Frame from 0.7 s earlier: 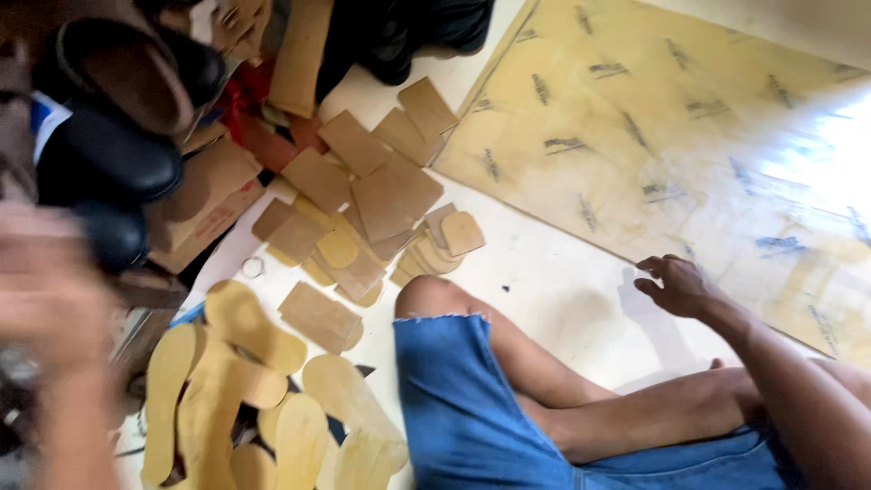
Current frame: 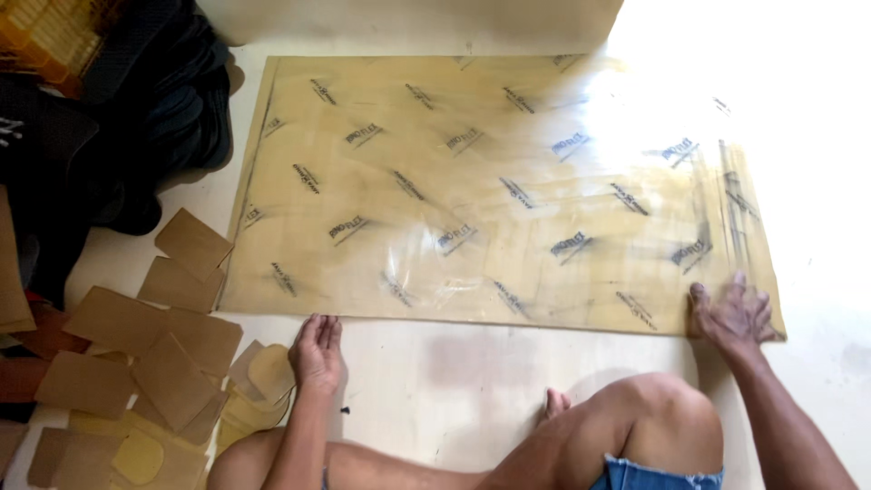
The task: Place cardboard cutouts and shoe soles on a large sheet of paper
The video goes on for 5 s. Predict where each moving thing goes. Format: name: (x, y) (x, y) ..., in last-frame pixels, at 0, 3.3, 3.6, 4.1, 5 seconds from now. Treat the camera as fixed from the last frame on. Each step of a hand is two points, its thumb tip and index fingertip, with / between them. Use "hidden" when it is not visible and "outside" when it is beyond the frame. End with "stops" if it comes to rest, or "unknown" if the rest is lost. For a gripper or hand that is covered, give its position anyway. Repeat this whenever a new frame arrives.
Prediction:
left hand: (322, 317)/(317, 315) outside outside (356, 489)/(351, 477) (265, 388)/(229, 402)
right hand: (695, 282)/(742, 273) (478, 327)/(475, 301) (353, 388)/(337, 352) (278, 380)/(230, 340) (288, 374)/(280, 352)

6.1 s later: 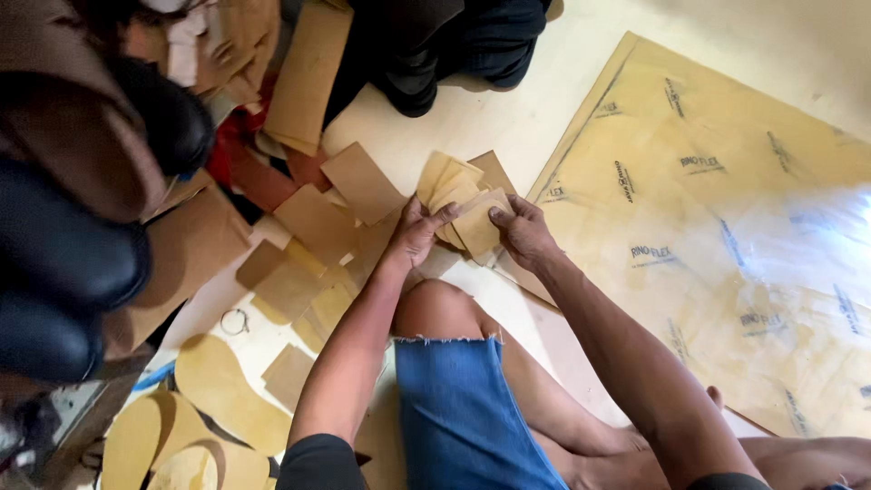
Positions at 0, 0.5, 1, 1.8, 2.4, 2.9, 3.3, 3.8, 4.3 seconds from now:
stack of tan heel cutouts: (461, 201) (420, 148) stops
brown rectangular cardboard cutout: (493, 174) (493, 174) (481, 188) (569, 257) (670, 296) (573, 281) (562, 255) (535, 267) (533, 264)
brown rectangular cardboard cutout: (464, 223) (464, 223) (464, 232) (508, 266) (437, 212) stops
left hand: (460, 203)/(444, 178) (417, 143)/(387, 139) (454, 216)/(439, 174) (513, 228)/(518, 216) (403, 181)/(390, 172) (535, 263)/(537, 245) (527, 240)/(516, 220) (485, 244)/(497, 242) (485, 243)/(496, 239)
right hand: (485, 207)/(487, 191) (481, 207)/(494, 191) (484, 227)/(501, 187) (574, 251)/(571, 237) (679, 282)/(677, 288) (611, 327)/(654, 267) (604, 280)/(614, 266) (570, 287)/(584, 266) (566, 286)/(581, 264)

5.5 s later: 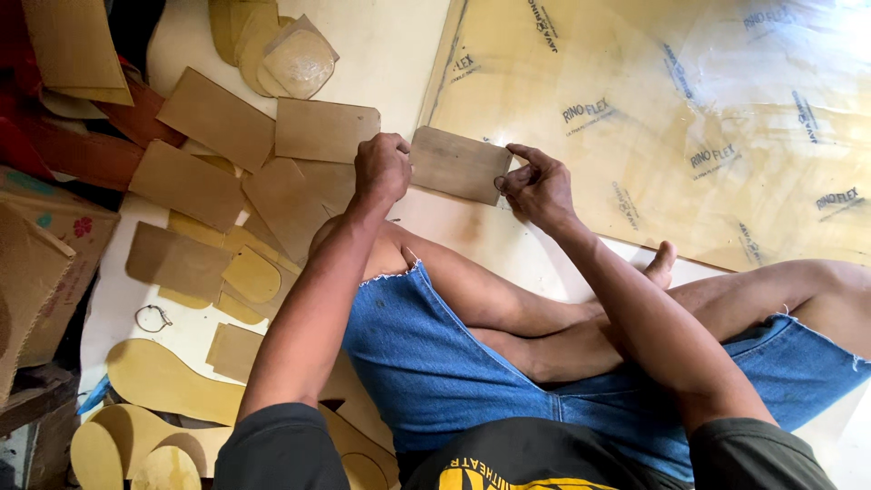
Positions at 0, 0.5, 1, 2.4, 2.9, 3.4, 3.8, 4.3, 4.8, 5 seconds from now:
brown rectangular cardboard cutout: (327, 131) (327, 131) (327, 131) (338, 124) (276, 124) (461, 99) (476, 106) stops
left hand: (402, 162)/(410, 154) (418, 165)/(411, 152) (446, 196)/(437, 157) (385, 140)/(304, 100) (286, 136)/(282, 119) (410, 94)/(398, 79) (415, 114)/(425, 92) (415, 114)/(429, 90) (435, 125)/(435, 104) (435, 126)/(437, 111)
right hand: (497, 184)/(508, 150) (497, 183)/(510, 146) (506, 171)/(524, 144) (490, 213)/(486, 173) (497, 183)/(495, 165) (511, 122)/(520, 92) (524, 122)/(534, 94) (522, 125)/(532, 100) (521, 128)/(531, 104) (520, 129)/(527, 109)

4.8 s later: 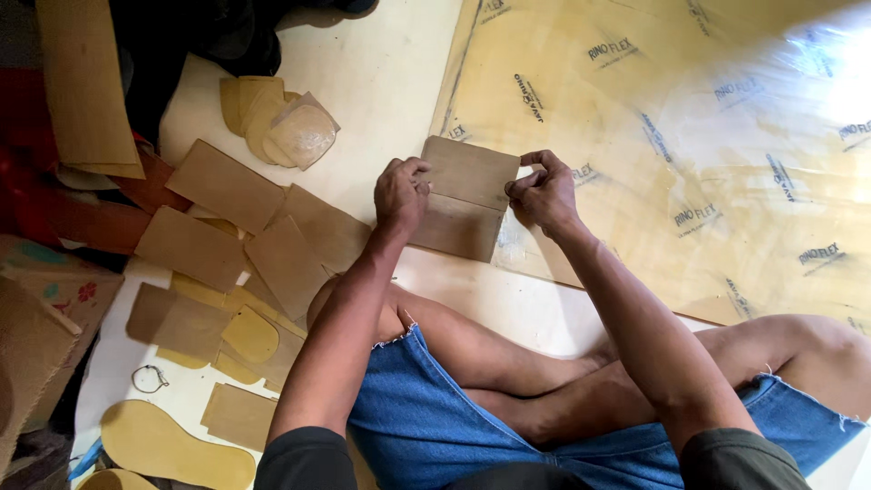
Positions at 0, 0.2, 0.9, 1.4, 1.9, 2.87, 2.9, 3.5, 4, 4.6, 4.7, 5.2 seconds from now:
brown rectangular cardboard cutout: (287, 264) (287, 264) (287, 264) (287, 264) (287, 271) (293, 252) (292, 254) (439, 257) (484, 117) stops
left hand: (428, 186)/(428, 167) (428, 186)/(430, 172) (452, 227)/(434, 187) (473, 250)/(437, 189) (342, 245)/(261, 212) (287, 237)/(262, 241) (285, 237)/(265, 240) (416, 260)/(405, 223) (431, 138)/(428, 110) (421, 141)/(432, 115) stops
right hand: (510, 188)/(519, 165) (509, 189)/(515, 170) (464, 190)/(460, 165) (452, 225)/(466, 170) (550, 208)/(554, 193) (509, 241)/(506, 230) (509, 242)/(506, 229) (492, 257)/(476, 253) (522, 142)/(532, 124) stops

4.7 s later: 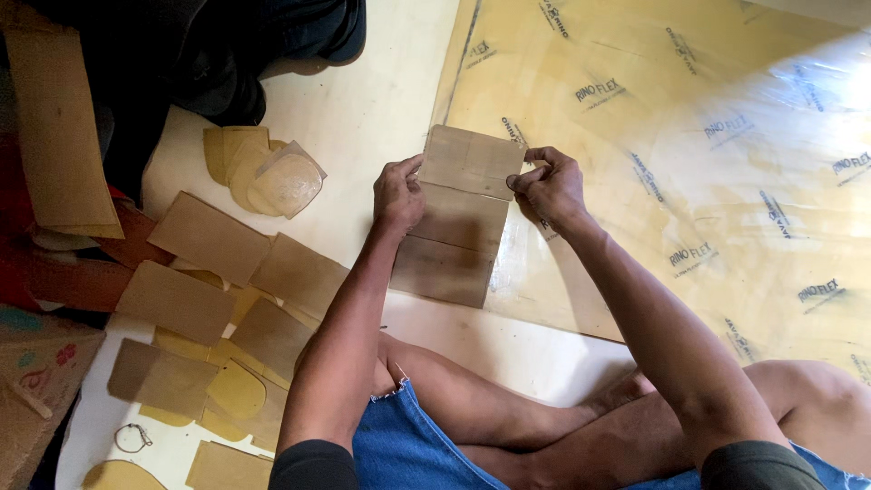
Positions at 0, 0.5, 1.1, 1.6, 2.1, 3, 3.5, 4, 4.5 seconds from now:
brown rectangular cardboard cutout: (471, 162) (470, 163) (472, 163) (472, 164) (463, 166) (480, 217) stops
brown rectangular cardboard cutout: (302, 275) (302, 275) (302, 275) (302, 275) (302, 275) (302, 275) (302, 275) (302, 275) (321, 287)
left hand: (410, 183)/(420, 157) (411, 184)/(418, 158) (426, 180)/(428, 170) (430, 181)/(430, 177) (434, 191)/(430, 176) (440, 196)/(414, 178) (437, 245)/(427, 232) (363, 311)/(330, 236) (343, 317)/(318, 250)
right hand: (508, 184)/(521, 163) (508, 183)/(517, 165) (506, 185)/(515, 168) (509, 184)/(523, 167) (469, 194)/(465, 167) (450, 202)/(469, 162) (494, 308)/(507, 256) (511, 298)/(516, 263) (512, 298)/(512, 267)

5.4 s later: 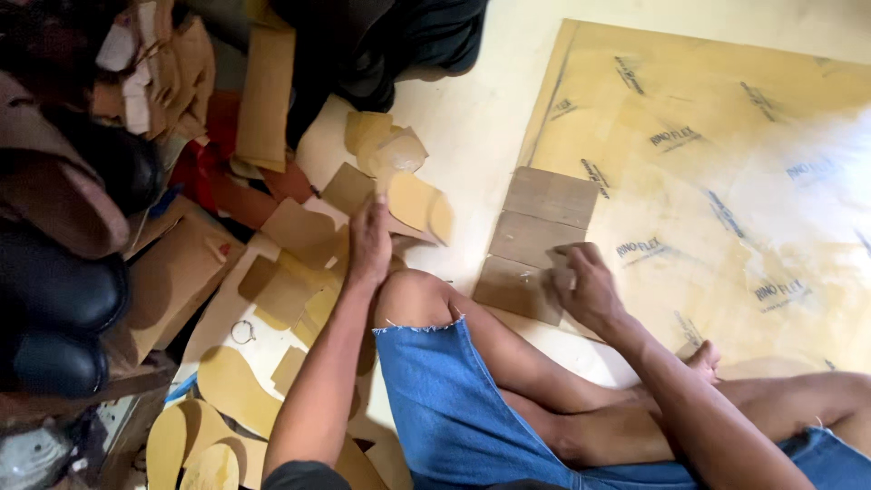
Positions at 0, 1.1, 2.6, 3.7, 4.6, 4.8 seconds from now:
brown rectangular cardboard cutout: (403, 220) (404, 253) (362, 247) (564, 150) stops
yellow rounded heel cutout: (435, 218) (490, 251) (473, 256) stops
yellow rounded heel cutout: (410, 200) (400, 244) (464, 246) hidden hidden hidden
left hand: (381, 193)/(399, 195) (366, 242)/(375, 226) (313, 249)/(312, 247) (514, 154)/(516, 145) (506, 174)/(517, 155) (505, 174)/(517, 154)
right hand: (553, 274)/(555, 248) (497, 249)/(495, 225) (463, 239)/(455, 224) (598, 167)/(616, 147) stops

